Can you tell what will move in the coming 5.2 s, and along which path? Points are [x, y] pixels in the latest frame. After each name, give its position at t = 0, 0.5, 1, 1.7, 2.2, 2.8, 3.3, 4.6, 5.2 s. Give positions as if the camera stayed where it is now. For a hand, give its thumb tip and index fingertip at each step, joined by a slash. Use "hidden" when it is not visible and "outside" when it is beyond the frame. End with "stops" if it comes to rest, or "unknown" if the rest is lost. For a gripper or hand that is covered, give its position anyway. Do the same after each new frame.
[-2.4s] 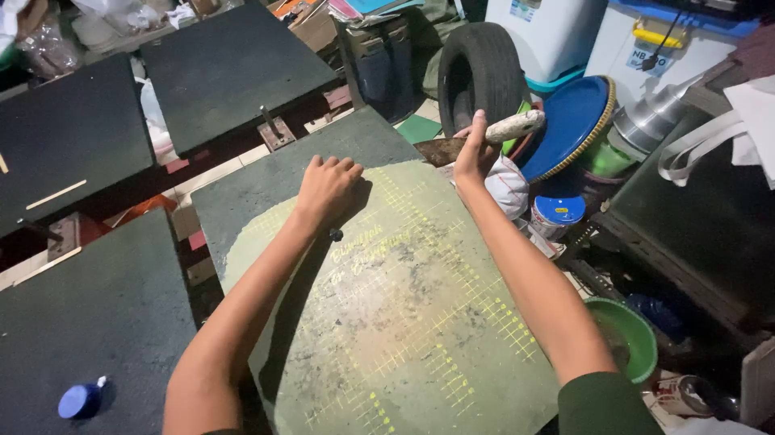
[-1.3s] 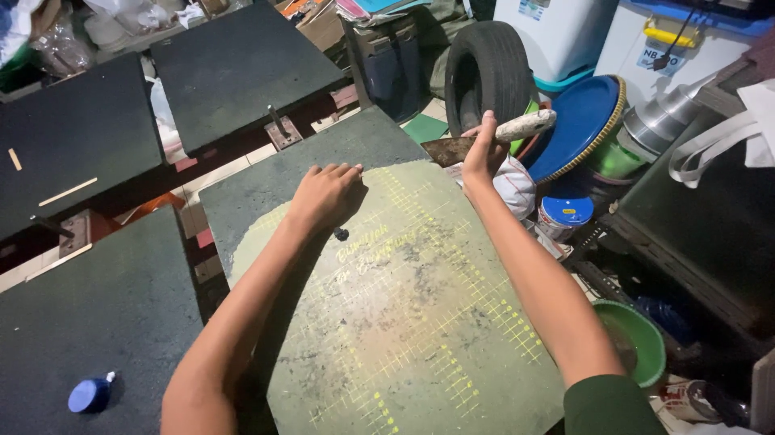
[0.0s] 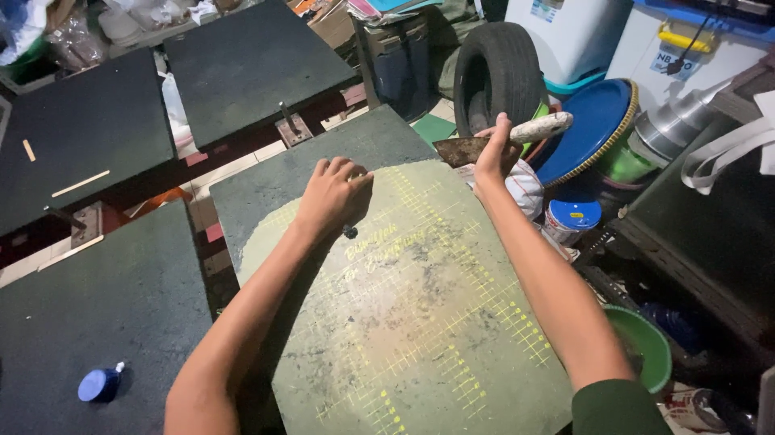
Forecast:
metal scraper with white handle: [504, 138] [504, 136] [502, 138] [507, 136] [507, 134] [507, 135] [510, 135] [440, 135] [424, 135]
left hand: [356, 191]/[369, 178] [374, 192]/[376, 164] [369, 192]/[370, 163] [369, 172]/[366, 152] [373, 174]/[370, 163] [339, 216]/[335, 191] [347, 230]/[345, 206] [359, 243]/[357, 223] [346, 234]/[344, 225]
right hand: [503, 117]/[476, 139] [502, 115]/[476, 138] [499, 114]/[477, 137] [506, 116]/[499, 130] [506, 111]/[484, 136] [501, 111]/[478, 134] [504, 110]/[478, 130] [419, 134]/[449, 151] [402, 135]/[429, 152]

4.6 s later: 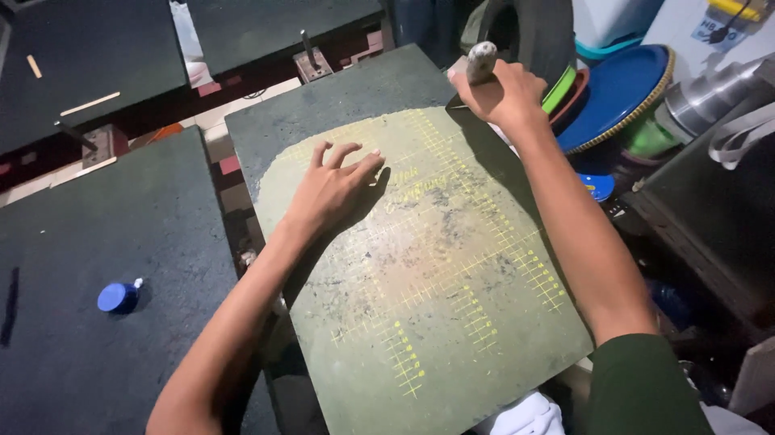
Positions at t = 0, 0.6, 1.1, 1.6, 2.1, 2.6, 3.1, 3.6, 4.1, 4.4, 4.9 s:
metal scraper with white handle: [475, 77] [459, 75] [452, 102] [445, 114] [463, 111] [489, 98] [481, 104] [493, 101] [494, 97] [527, 98] [529, 96]
left hand: [383, 183]/[381, 163] [370, 173]/[369, 164] [353, 173]/[335, 195] [353, 171]/[338, 195] [351, 170]/[336, 192] [351, 172]/[336, 192] [355, 173]/[339, 195] [351, 171]/[337, 195] [401, 165]/[393, 164] [420, 115]/[421, 108] [441, 100]/[442, 97]
right hand: [453, 74]/[481, 98] [436, 72]/[462, 96] [438, 90]/[450, 105] [430, 97]/[441, 109] [448, 100]/[455, 112] [472, 88]/[466, 98] [468, 95]/[472, 111] [480, 90]/[477, 103] [478, 86]/[473, 98] [515, 75]/[505, 87] [515, 73]/[505, 81]

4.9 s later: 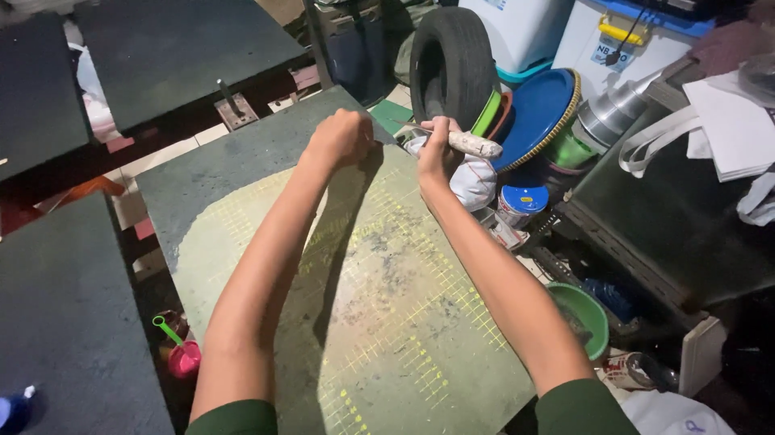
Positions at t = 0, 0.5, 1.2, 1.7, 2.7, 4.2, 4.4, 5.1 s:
right hand: [433, 117]/[425, 125] [438, 119]/[428, 124] [442, 120]/[428, 126] [439, 121]/[427, 128] [436, 120]/[425, 128] [441, 122]/[426, 131] [446, 122]/[427, 130] [451, 119]/[429, 129]

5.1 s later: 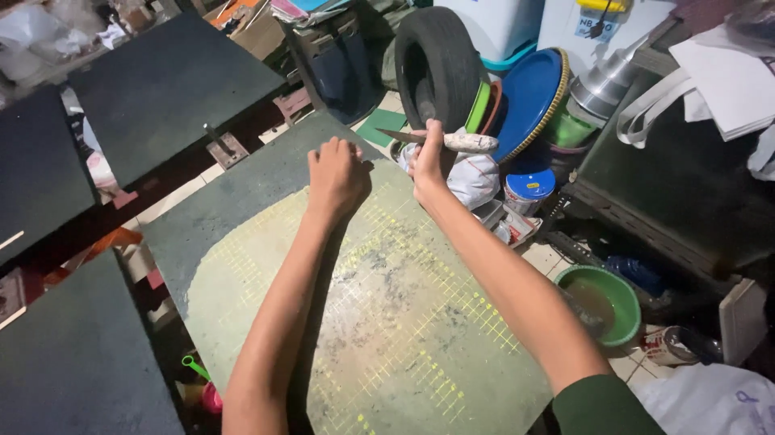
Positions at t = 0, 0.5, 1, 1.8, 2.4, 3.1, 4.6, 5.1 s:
metal scraper with white handle: [440, 140] [400, 145] [391, 150] [393, 145] [387, 151] [380, 152] [377, 158] [343, 196]
small black lump of residue: hidden hidden [311, 247] hidden hidden hidden [292, 245] [303, 251]
left hand: [367, 160]/[355, 156] [330, 134]/[321, 126] [309, 187]/[291, 205] [296, 236]/[287, 209] [302, 250]/[300, 226] [304, 244]/[304, 240] [301, 241]/[292, 244] [227, 228]/[241, 224]
right hand: [430, 121]/[410, 134] [387, 123]/[394, 145] [367, 133]/[379, 149] [360, 129]/[365, 152] [363, 131]/[371, 150] [359, 130]/[378, 152] [360, 153]/[367, 159] [303, 183]/[317, 192]

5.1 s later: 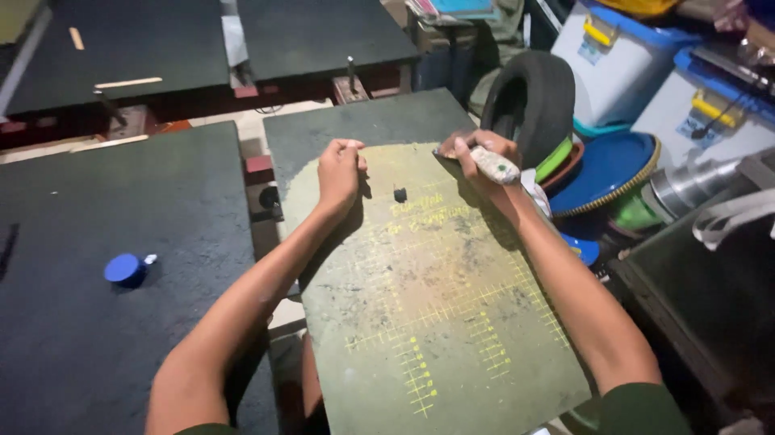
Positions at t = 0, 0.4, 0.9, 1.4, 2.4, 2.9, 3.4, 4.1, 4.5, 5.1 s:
metal scraper with white handle: [475, 157] [456, 165] [448, 170] [453, 167] [436, 147] [440, 116] [440, 120] [449, 118] [439, 133] [444, 138]
left hand: [354, 146]/[363, 149] [305, 107]/[303, 103] [307, 150]/[280, 141] [388, 136]/[385, 124] [402, 161]/[404, 145] [397, 163]/[407, 151] [398, 158]/[406, 152] [405, 146]/[407, 150] [410, 151]/[413, 136] [408, 155]/[413, 140]
right hand: [449, 132]/[453, 145] [433, 152]/[450, 162] [429, 162]/[446, 161] [434, 157]/[447, 157] [423, 145]/[437, 148] [418, 120]/[450, 122] [416, 126]/[445, 135] [430, 116]/[424, 120] [426, 130]/[423, 136] [432, 131]/[424, 129]

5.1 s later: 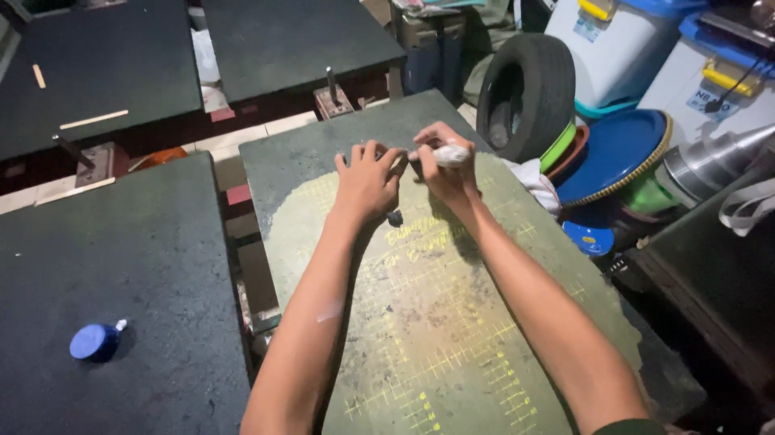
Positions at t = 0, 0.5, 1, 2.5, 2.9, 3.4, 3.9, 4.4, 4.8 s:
metal scraper with white handle: [436, 156] [435, 153] [437, 150] [441, 153] [510, 144] stops
left hand: [399, 173]/[403, 155] [399, 168]/[403, 147] [401, 170]/[398, 158] [391, 177]/[398, 164] [398, 173]/[402, 157] [412, 157]/[409, 154] [415, 151]/[413, 153] [411, 165]/[405, 150] [408, 168]/[403, 151]
right hand: [422, 149]/[412, 148] [418, 146]/[411, 151] [423, 142]/[416, 150] [425, 146]/[418, 153] [507, 120]/[498, 122] [514, 116]/[491, 124] stops

